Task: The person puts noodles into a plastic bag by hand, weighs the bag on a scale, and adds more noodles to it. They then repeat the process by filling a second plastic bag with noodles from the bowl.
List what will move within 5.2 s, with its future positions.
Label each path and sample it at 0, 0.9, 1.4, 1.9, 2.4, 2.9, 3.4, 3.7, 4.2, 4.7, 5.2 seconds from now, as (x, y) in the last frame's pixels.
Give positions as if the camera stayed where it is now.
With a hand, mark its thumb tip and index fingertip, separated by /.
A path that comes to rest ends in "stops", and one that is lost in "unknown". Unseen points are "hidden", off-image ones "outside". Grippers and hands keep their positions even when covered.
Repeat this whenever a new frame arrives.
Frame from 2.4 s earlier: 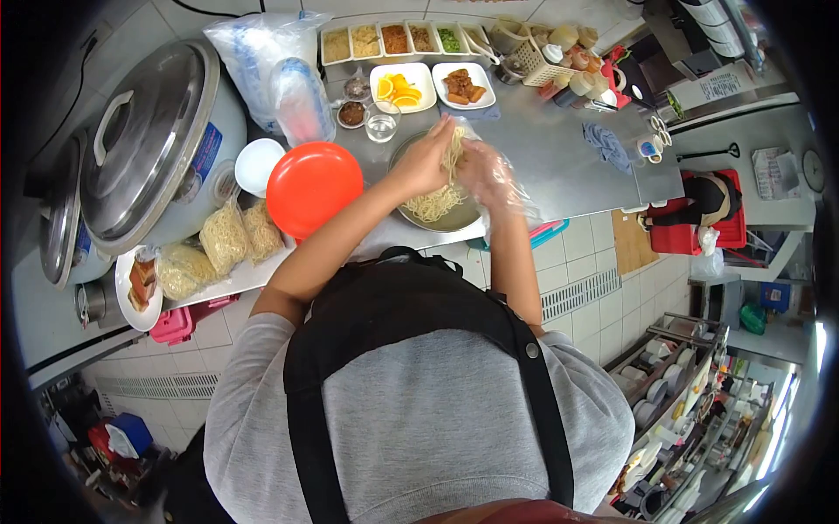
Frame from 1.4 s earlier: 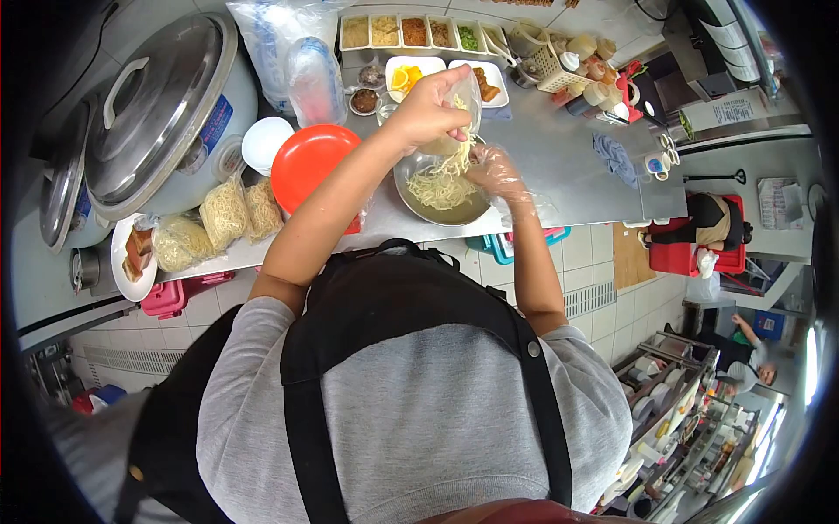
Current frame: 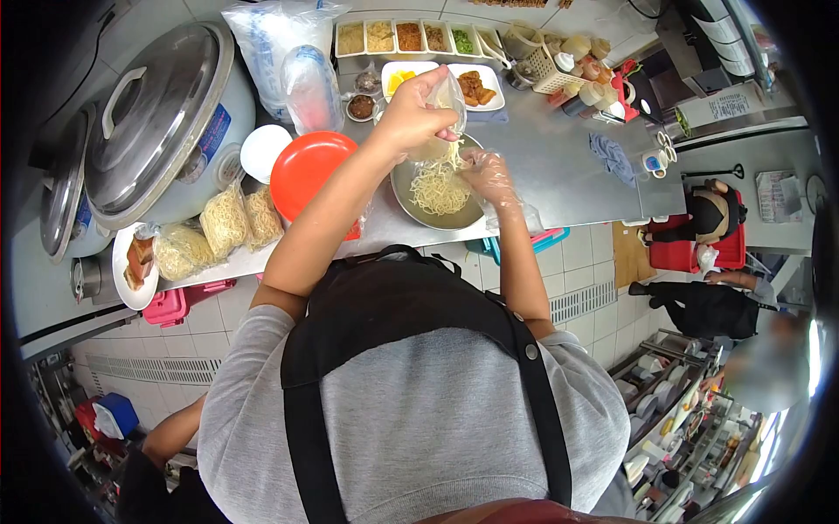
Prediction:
clear zip bag of thick noodles: (439, 121) (435, 174) (434, 177) (436, 171) (438, 167) (442, 169) (437, 164) (438, 134) (434, 121) (384, 126) (299, 163)
handful of thick noodles: (454, 160) (487, 150) (442, 168) (439, 159) hidden hidden hidden hidden hidden hidden hidden
left hand: (450, 115)/(444, 73) (447, 164)/(445, 129) (436, 172)/(448, 135) (433, 157)/(439, 127) (431, 159)/(436, 130) (435, 159)/(442, 130) (419, 162)/(437, 142) (433, 133)/(446, 99) (426, 116)/(437, 83) (357, 131)/(371, 84) (266, 165)/(257, 137)
right hand: (459, 176)/(458, 159) (486, 160)/(489, 148) (432, 178)/(436, 171) (443, 181)/(461, 158) (446, 168)/(476, 137) (460, 143)/(466, 119) (470, 142)/(467, 137) (446, 194)/(449, 178) (451, 169)/(451, 162) (431, 192)/(433, 187) (430, 182)/(436, 179)

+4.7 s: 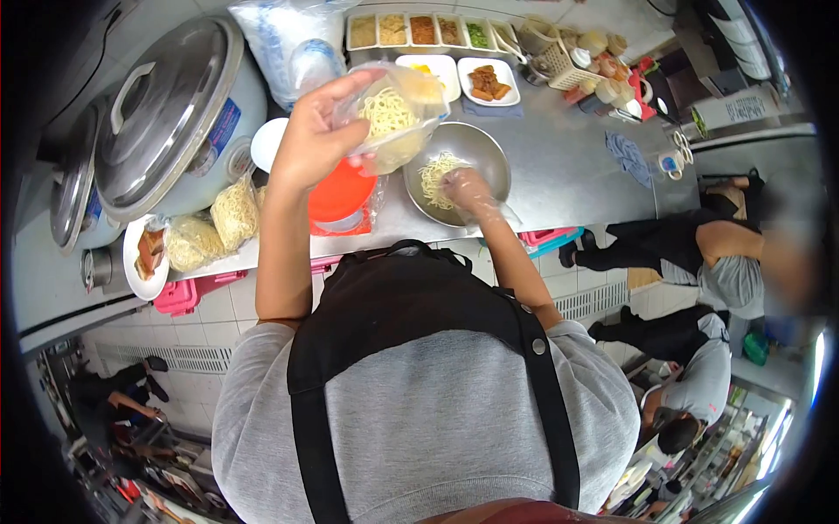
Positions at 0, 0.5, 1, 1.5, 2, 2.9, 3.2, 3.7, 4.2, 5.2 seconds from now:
clear zip bag of thick noodles: (392, 121) (307, 157) (305, 172) (297, 176) stops
thin clear plastic noodle bag: (193, 242) (193, 242) (193, 242) (184, 242) (204, 245) (365, 195) (485, 198) (463, 172) (464, 167) (458, 162)
block of thin yellow noodles: (193, 242) (193, 242) (193, 242) (184, 242) (208, 246) (368, 195) (485, 202) (466, 187) (464, 167) (458, 162)
left hand: (364, 126)/(379, 78) (274, 159)/(265, 131) (293, 199)/(281, 188) (187, 226)/(167, 240) (182, 240)/(173, 233) (341, 176)/(317, 190) (518, 174)/(501, 192) (487, 169)/(476, 147) (449, 169)/(451, 145) (448, 124)/(447, 132)
right hand: (443, 187)/(445, 182) (443, 177)/(448, 174) (427, 179)/(430, 174) (425, 177)/(429, 172) (457, 174)/(463, 171) (463, 228)/(460, 140) (516, 181)/(522, 160) (494, 144)/(502, 146) (497, 150)/(500, 145) (494, 161)/(496, 139)

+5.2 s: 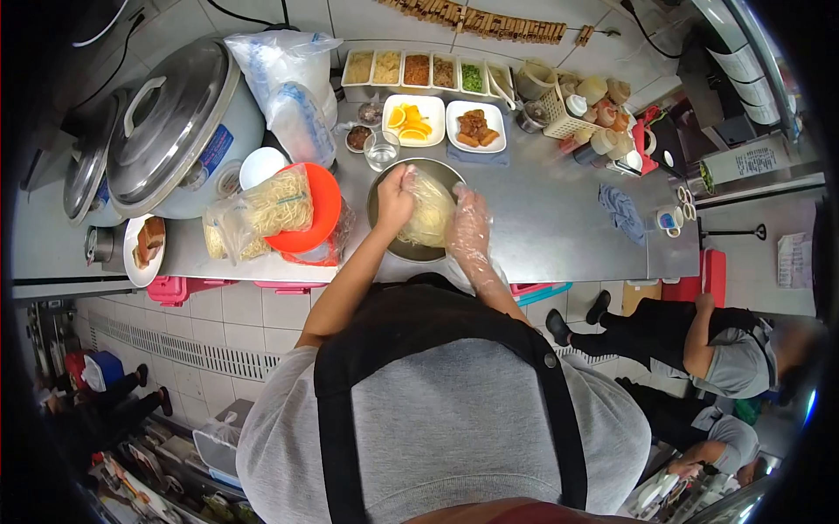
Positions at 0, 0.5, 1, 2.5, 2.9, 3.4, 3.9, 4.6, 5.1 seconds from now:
thin clear plastic noodle bag: (427, 208) (440, 201) (438, 201) (441, 211) (440, 211) (443, 214) stops
block of thin yellow noodles: (427, 208) (440, 201) (438, 201) (441, 213) (440, 214) (443, 216) stops
left hand: (414, 171)/(413, 179) (389, 168)/(402, 173) (376, 167)/(385, 174) (434, 183)/(433, 177) (434, 185)/(428, 182) (433, 169)/(433, 178) (454, 184)/(454, 193) (452, 202)/(435, 177) (446, 189)/(432, 199)
right hand: (456, 212)/(460, 190) (492, 191)/(491, 188) (497, 184)/(481, 185) (470, 179)/(467, 180) (453, 197)/(447, 186) (444, 192)/(444, 198) (466, 166)/(462, 174) (465, 168)/(474, 167) (474, 181)/(472, 190)

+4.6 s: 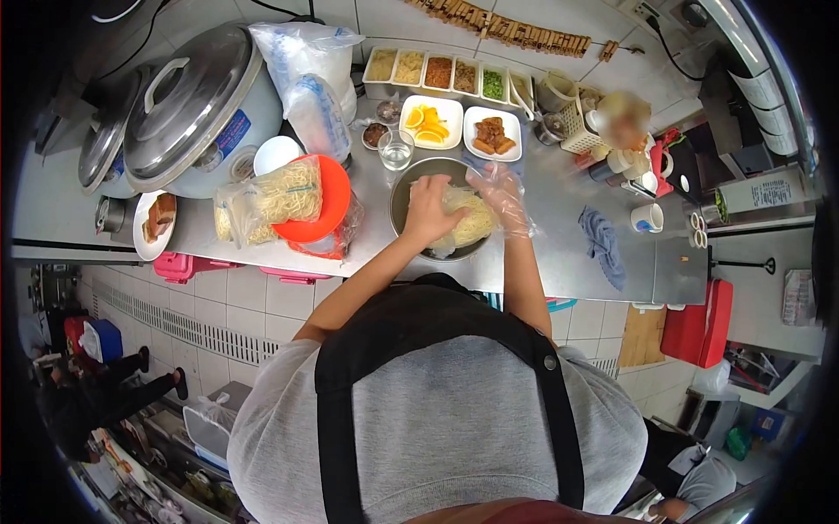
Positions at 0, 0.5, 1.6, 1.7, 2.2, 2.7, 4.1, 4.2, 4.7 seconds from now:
thin clear plastic noodle bag: (461, 216) (457, 219) (446, 195) (446, 195) (446, 203) (454, 211) (451, 182) (430, 180) (168, 244)
block of thin yellow noodles: (461, 216) (457, 219) (446, 192) (446, 193) (446, 201) (454, 211) hidden hidden (425, 218)
left hand: (461, 207)/(446, 180) (456, 193)/(442, 203) (446, 185)/(436, 162) (448, 190)/(437, 169) (440, 183)/(420, 164) (436, 177)/(428, 189) (446, 197)/(440, 164) (417, 188)/(412, 164) (195, 263)/(181, 247)
right hand: (477, 175)/(486, 174) (486, 189)/(483, 197) (482, 187)/(464, 179) (482, 188)/(464, 179) (451, 209)/(461, 214) (492, 183)/(497, 213) (476, 141)/(464, 155) (464, 140)/(457, 148) (433, 245)/(438, 202)

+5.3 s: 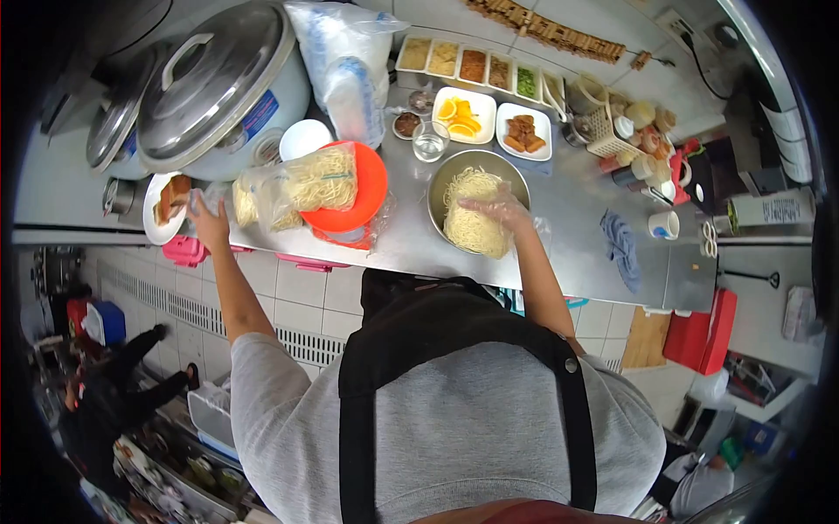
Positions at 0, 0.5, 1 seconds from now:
left hand: (221, 199)/(195, 190) (387, 216)/(379, 199) (298, 298)/(290, 297)
right hand: (463, 205)/(493, 189) (487, 186)/(475, 193) (487, 188)/(474, 192)

